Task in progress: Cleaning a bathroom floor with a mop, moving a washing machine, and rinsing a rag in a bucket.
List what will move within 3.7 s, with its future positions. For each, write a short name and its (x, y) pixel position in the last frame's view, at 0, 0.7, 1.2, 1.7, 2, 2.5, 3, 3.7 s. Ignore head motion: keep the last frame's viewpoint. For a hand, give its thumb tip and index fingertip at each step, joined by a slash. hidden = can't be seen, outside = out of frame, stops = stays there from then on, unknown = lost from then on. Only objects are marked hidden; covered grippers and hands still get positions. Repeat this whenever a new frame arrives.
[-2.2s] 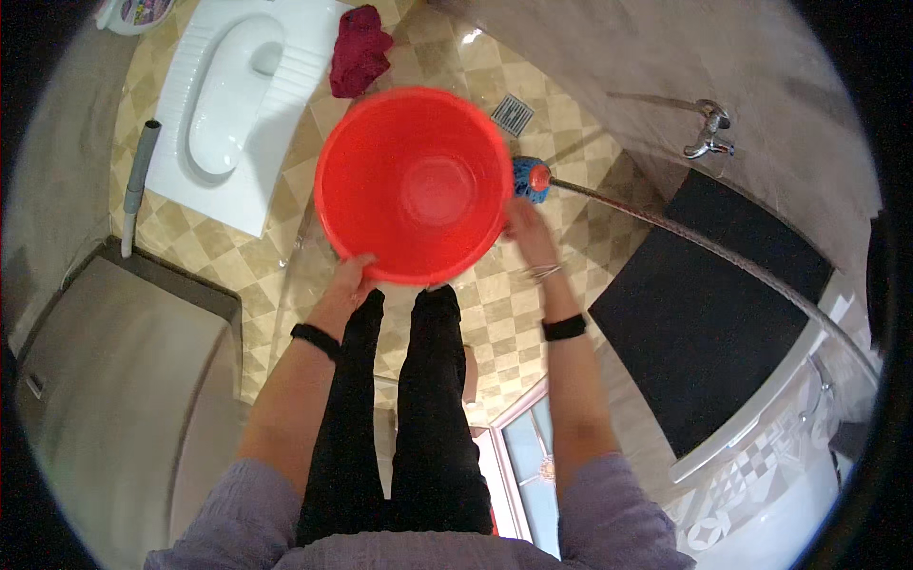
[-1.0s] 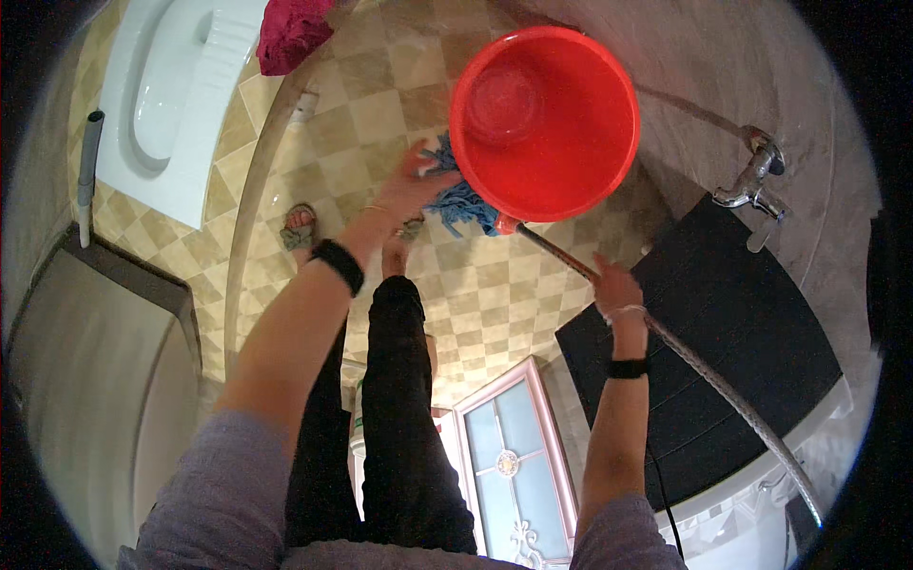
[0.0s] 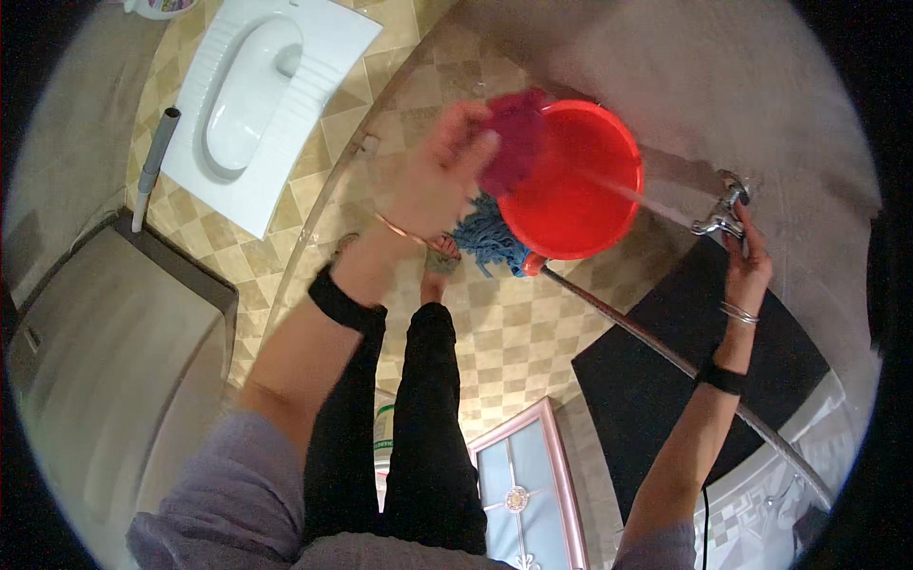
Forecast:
magenta rag: (514, 140) (538, 176) (538, 176) (538, 176) (538, 176) (538, 176) (538, 176) (552, 170)
left hand: (495, 139)/(496, 119) (439, 300)/(438, 286) (406, 308)/(403, 297) (396, 305)/(392, 295) (397, 305)/(393, 293) (398, 301)/(393, 287) (416, 284)/(410, 270) (517, 199)/(494, 160)
right hand: (730, 239)/(739, 208) (725, 231)/(730, 196) (723, 228)/(728, 194) (721, 222)/(726, 191) (722, 221)/(727, 192) (722, 219)/(728, 192) (730, 226)/(733, 197) (520, 191)/(513, 178)

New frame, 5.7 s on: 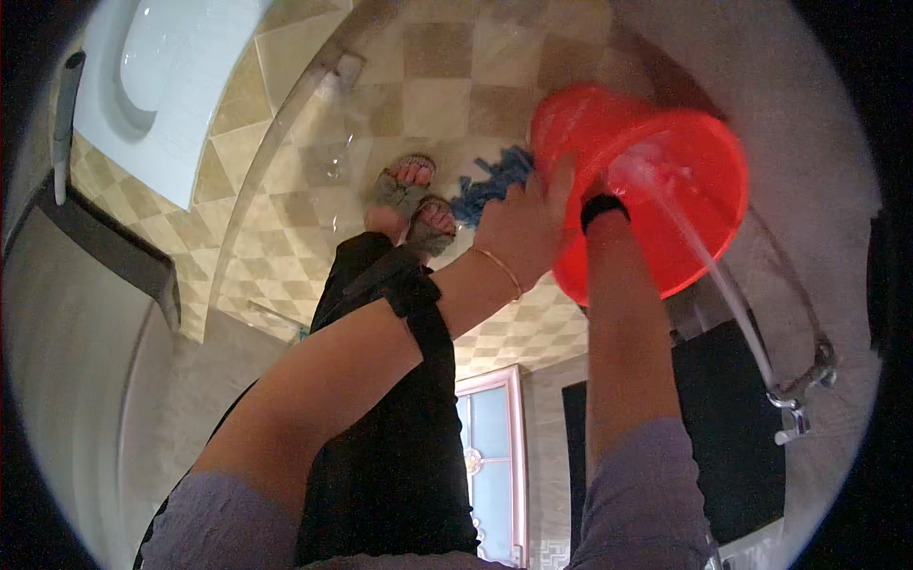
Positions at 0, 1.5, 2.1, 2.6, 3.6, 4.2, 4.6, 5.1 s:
red plastic bucket: (645, 192) (661, 213) stops
magenta rag: hidden (638, 482) outside (676, 492) outside outside outside (282, 443)
chrome faucet handle: (792, 430) (792, 430) (792, 430) (792, 430) (792, 430) (792, 430) (792, 430) (807, 328)
left hand: (563, 230)/(556, 148) (659, 354)/(638, 332) outside/(674, 546) (642, 488)/(645, 456) outside outside outside (266, 420)/(252, 402)
right hand: (583, 162)/(581, 144) (630, 524)/(653, 519) outside/(714, 513) (726, 426)/(727, 423) outside/(681, 563) outside outside (806, 322)/(797, 310)

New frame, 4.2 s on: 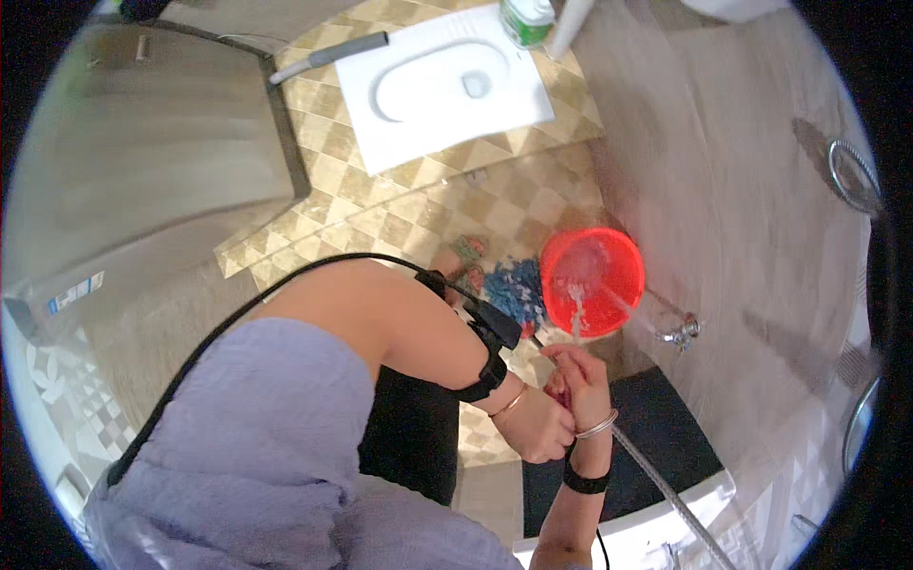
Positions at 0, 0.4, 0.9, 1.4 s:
magenta rag: (562, 396) (562, 385) (369, 300) (347, 319)
left hand: (534, 447)/(538, 444) (537, 432)/(551, 418) (361, 287)/(353, 276) (331, 298)/(326, 286)
right hand: (562, 353)/(546, 354) (589, 353)/(573, 334) (683, 339)/(679, 342) (644, 319)/(643, 318)

